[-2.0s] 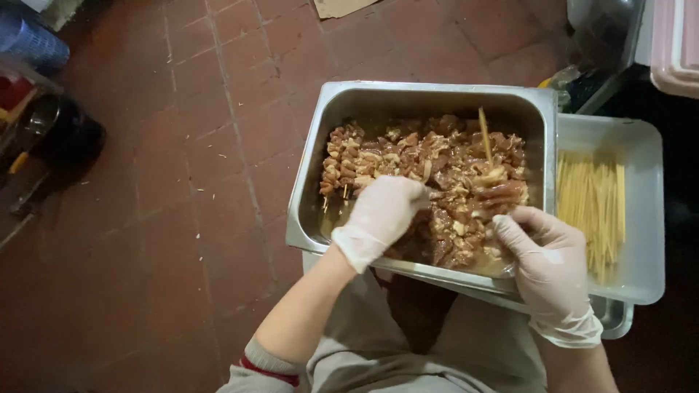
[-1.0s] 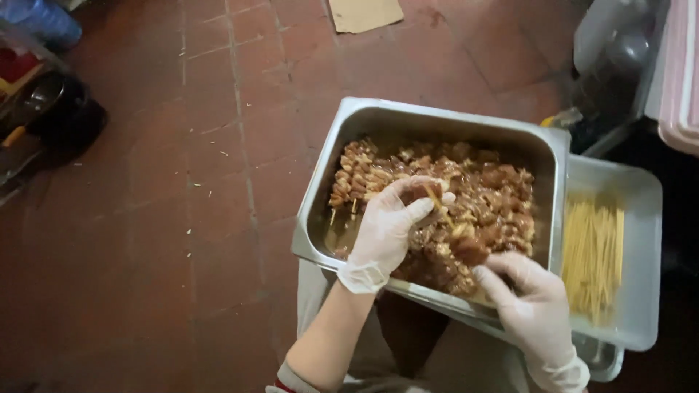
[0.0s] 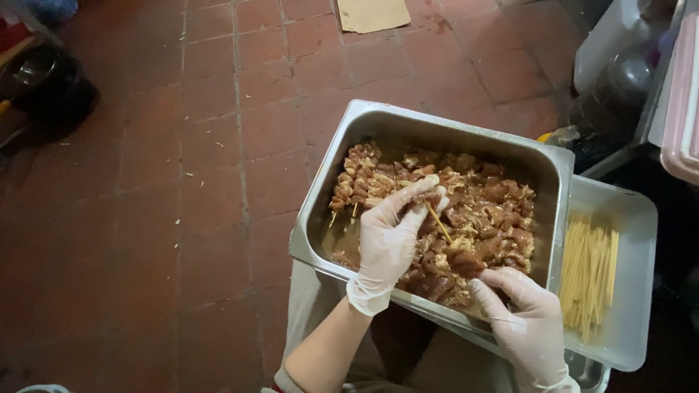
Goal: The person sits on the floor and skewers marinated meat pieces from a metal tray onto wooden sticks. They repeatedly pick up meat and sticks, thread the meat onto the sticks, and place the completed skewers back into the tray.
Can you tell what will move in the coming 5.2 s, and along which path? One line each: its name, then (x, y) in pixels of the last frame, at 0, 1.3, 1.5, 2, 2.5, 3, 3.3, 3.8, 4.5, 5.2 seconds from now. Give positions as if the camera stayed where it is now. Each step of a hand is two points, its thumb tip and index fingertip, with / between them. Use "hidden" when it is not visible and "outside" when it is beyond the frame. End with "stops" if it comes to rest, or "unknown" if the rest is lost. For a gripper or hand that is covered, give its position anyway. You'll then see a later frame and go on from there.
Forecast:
wooden skewer with meat: (457, 252) (466, 261) (468, 262) (465, 263) (467, 268) (464, 267) (458, 266) (444, 246) (496, 233) (468, 250)
marinated meat piece with white fat: (429, 198) (434, 211) (437, 210) (437, 211) (436, 213) (441, 219) (443, 221) (451, 240) (497, 231) hidden
left hand: (428, 204)/(432, 181) (433, 211)/(441, 206) (433, 208)/(442, 197) (446, 230)/(446, 204) (434, 206)/(436, 202) (435, 213)/(445, 207) (435, 212)/(443, 202) (448, 220)/(456, 216) (475, 214)/(471, 207) (450, 194)/(464, 179)
right hand: (473, 286)/(474, 285) (484, 296)/(487, 295) (488, 299)/(490, 300) (481, 299)/(484, 303) (484, 308)/(488, 311) (480, 303)/(483, 302) (465, 299)/(469, 304) (456, 287)/(455, 279) (494, 282)/(491, 291) (482, 293)/(483, 298)

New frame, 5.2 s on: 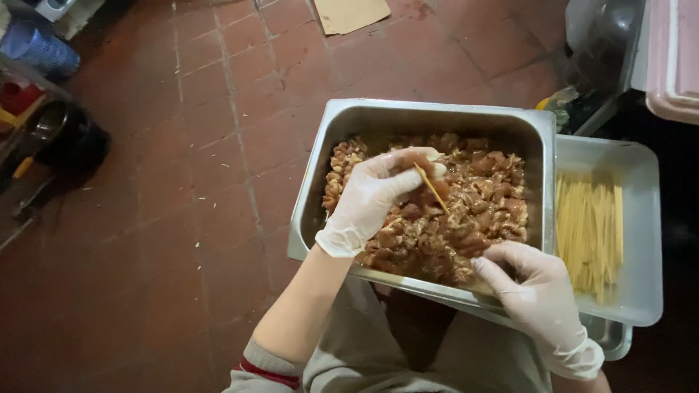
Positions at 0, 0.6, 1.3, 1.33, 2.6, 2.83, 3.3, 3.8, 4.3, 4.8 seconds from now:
wooden skewer with meat: (457, 225) (498, 208) (486, 218) (486, 218) (476, 226) (458, 229) stops
reddish marinated meat piece: (422, 169) (420, 174) (417, 179) (418, 178) (421, 176) (419, 171) (413, 172) (408, 178) (417, 190) (413, 179)
left hand: (422, 172)/(436, 156) (380, 191)/(398, 173) (418, 178)/(433, 173) (417, 178)/(432, 173) (418, 187)/(426, 161) (414, 181)/(418, 159) (407, 175)/(404, 156) (408, 175)/(416, 155) (415, 193)/(426, 169) (397, 169)/(409, 157)
right hand: (475, 264)/(478, 269) (513, 258)/(515, 264) (500, 265)/(506, 280) (499, 266)/(504, 280) (495, 271)/(501, 287) (481, 273)/(481, 282) (479, 278)/(481, 288) (481, 279)/(483, 286) (480, 281)/(481, 290) (480, 276)/(482, 281)

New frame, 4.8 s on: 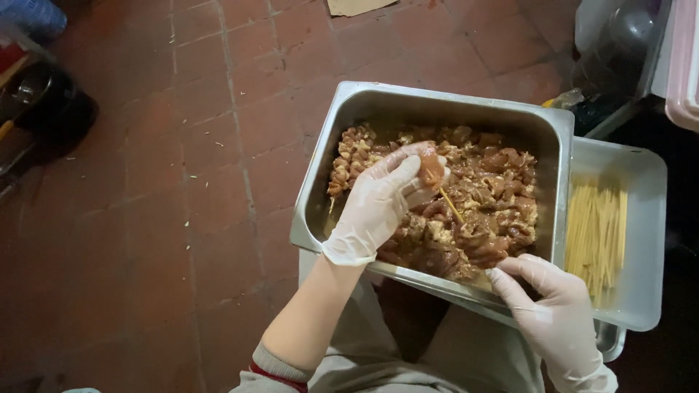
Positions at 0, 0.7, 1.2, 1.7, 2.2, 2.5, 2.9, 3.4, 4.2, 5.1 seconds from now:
wooden skewer with meat: (469, 230) (467, 230) (465, 224) (468, 217) (454, 221) (465, 213) (460, 209) (521, 194) (533, 196) (476, 213)
reddish marinated meat piece: (431, 170) (434, 183) (451, 194) (468, 206) (453, 201) (467, 202) (460, 196) (519, 181) (531, 182) (469, 204)
pale fatty meat piece: hidden hidden hidden hidden hidden hidden hidden hidden (476, 188) (443, 171)
left hand: (416, 159)/(429, 147) (436, 179)/(437, 158) (468, 200)/(481, 201) (463, 192)/(485, 183) (469, 218)/(477, 200) (436, 185)/(465, 181) (480, 208)/(485, 183) (453, 233)/(453, 234) (473, 184)/(481, 198) (438, 162)/(448, 147)
right hand: (491, 274)/(492, 280) (487, 271)/(491, 280) (480, 264)/(482, 266) (476, 256)/(476, 267) (470, 258)/(472, 266) (488, 253)/(481, 272) (470, 253)/(465, 263) (531, 245)/(533, 241) (540, 246)/(530, 247) (500, 258)/(500, 264)

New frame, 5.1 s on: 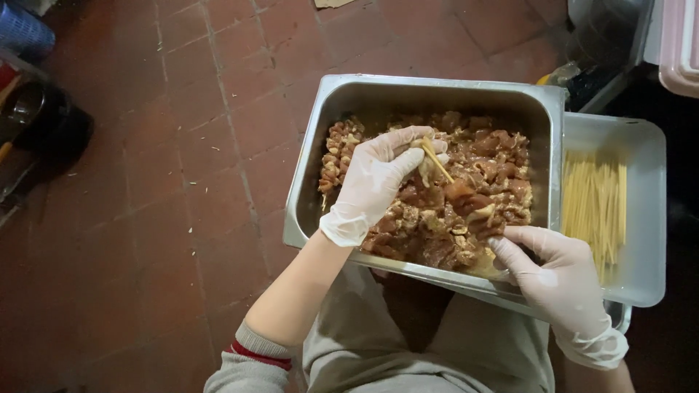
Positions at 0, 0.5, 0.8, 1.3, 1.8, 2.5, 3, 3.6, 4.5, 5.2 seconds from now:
wooden skewer with meat: (466, 200) (460, 202) (472, 189) (483, 202) (476, 216) (467, 215) (457, 202) (444, 201) (451, 196) (450, 212)
reddish marinated meat piece: (459, 191) (451, 190) (465, 179) (476, 193) (470, 209) (461, 208) (455, 196) (439, 190) (447, 189) (443, 206)
pale fatty meat piece: (428, 159) (428, 155) (429, 134) (438, 153) (424, 164) (427, 168) (427, 170) (427, 172) (439, 173) (389, 161)
left hand: (422, 151)/(432, 134) (421, 149)/(432, 131) (412, 149)/(413, 131) (409, 157)/(415, 164) (412, 156)/(427, 148) (416, 168)/(429, 153) (433, 193)/(452, 161) (410, 164)/(381, 119) (425, 183)/(444, 160) (395, 164)/(400, 145)
right hand: (494, 244)/(494, 249) (482, 241)/(484, 233) (492, 234)/(492, 230) (506, 248)/(504, 252) (513, 264)/(509, 261) (497, 258)/(497, 255) (474, 245)/(477, 239) (470, 238)/(469, 236) (467, 242)/(464, 227) (490, 253)/(485, 245)

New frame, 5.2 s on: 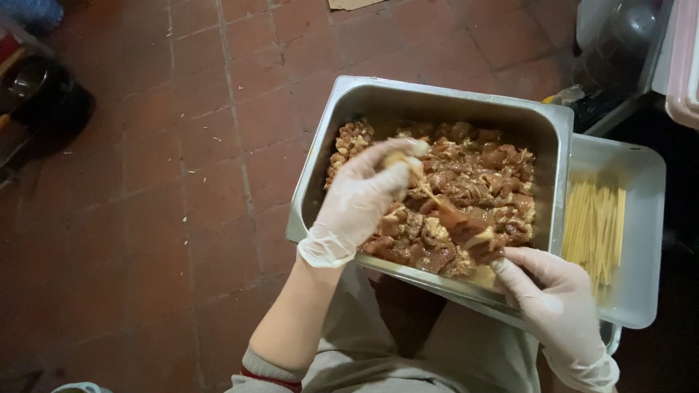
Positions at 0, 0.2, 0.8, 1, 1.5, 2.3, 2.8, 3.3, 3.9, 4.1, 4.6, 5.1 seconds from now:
wooden skewer with meat: (457, 221) (469, 213) (463, 214) (460, 216) (455, 212) (451, 212) (443, 213) (457, 214) (454, 214) (450, 213) (461, 202) (452, 212)
reddish marinated meat piece: (450, 214) (465, 208) (457, 208) (454, 209) (448, 205) (444, 205) (438, 205) (450, 206) (447, 205) (444, 206) (457, 196) (446, 205)
pale fatty meat piece: (404, 165) (405, 170) (416, 176) (411, 168) (411, 164) (412, 163) (412, 162) (410, 162) (411, 164) (411, 165) (418, 148) (404, 152)
left hand: (410, 169)/(416, 151) (397, 159)/(413, 143) (404, 165)/(416, 150) (411, 172)/(419, 149) (413, 170)/(417, 146) (409, 167)/(406, 143) (399, 176)/(408, 148) (396, 148)/(415, 149) (407, 166)/(413, 144) (402, 165)/(412, 148) (393, 145)/(377, 103) (402, 155)/(412, 137)
right hand: (494, 264)/(489, 255) (502, 258)/(497, 258) (495, 262)/(493, 259) (495, 263)/(493, 257) (494, 260)/(495, 249) (484, 262)/(487, 255) (476, 261)/(476, 255) (494, 260)/(492, 251) (491, 261)/(493, 251) (484, 261)/(486, 254) (490, 253)/(493, 242) (486, 261)/(486, 253)

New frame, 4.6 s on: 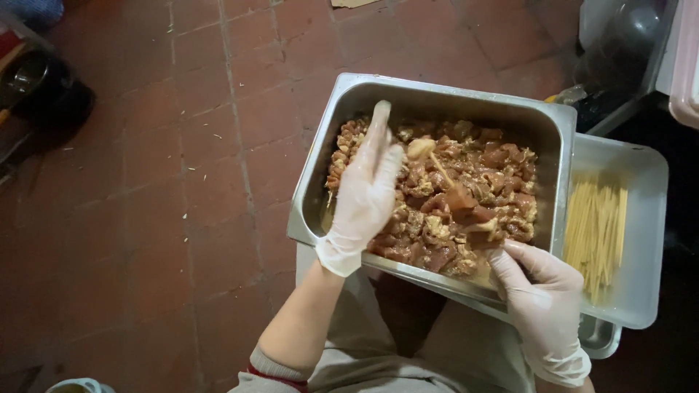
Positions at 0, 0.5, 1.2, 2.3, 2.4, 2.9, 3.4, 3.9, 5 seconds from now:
wooden skewer with meat: (463, 203) (454, 213) (467, 207) (448, 212) (447, 212) (470, 220) (461, 223) (462, 219) (447, 224)
reddish marinated meat piece: (459, 196) (448, 206) (462, 200) (444, 205) (442, 205) (463, 212) (455, 217) (455, 213) (442, 217)
pale fatty meat piece: (421, 148) (407, 152) (413, 158) (422, 156) (423, 160) (426, 174) (420, 177) (421, 172) (421, 179)
left hand: (397, 145)/(381, 103) (405, 155)/(415, 137) (412, 161)/(407, 141) (415, 175)/(417, 158) (416, 174)/(424, 161) (409, 169)/(441, 165) (412, 173)/(422, 159) (415, 177)/(423, 156) (397, 191)/(417, 159)
right hand: (491, 254)/(495, 243) (488, 262)/(488, 254) (499, 257)/(505, 247) (479, 266)/(482, 255) (476, 268)/(484, 256) (496, 273)/(503, 258) (497, 272)/(502, 261) (495, 270)/(501, 260) (477, 277)/(483, 263)

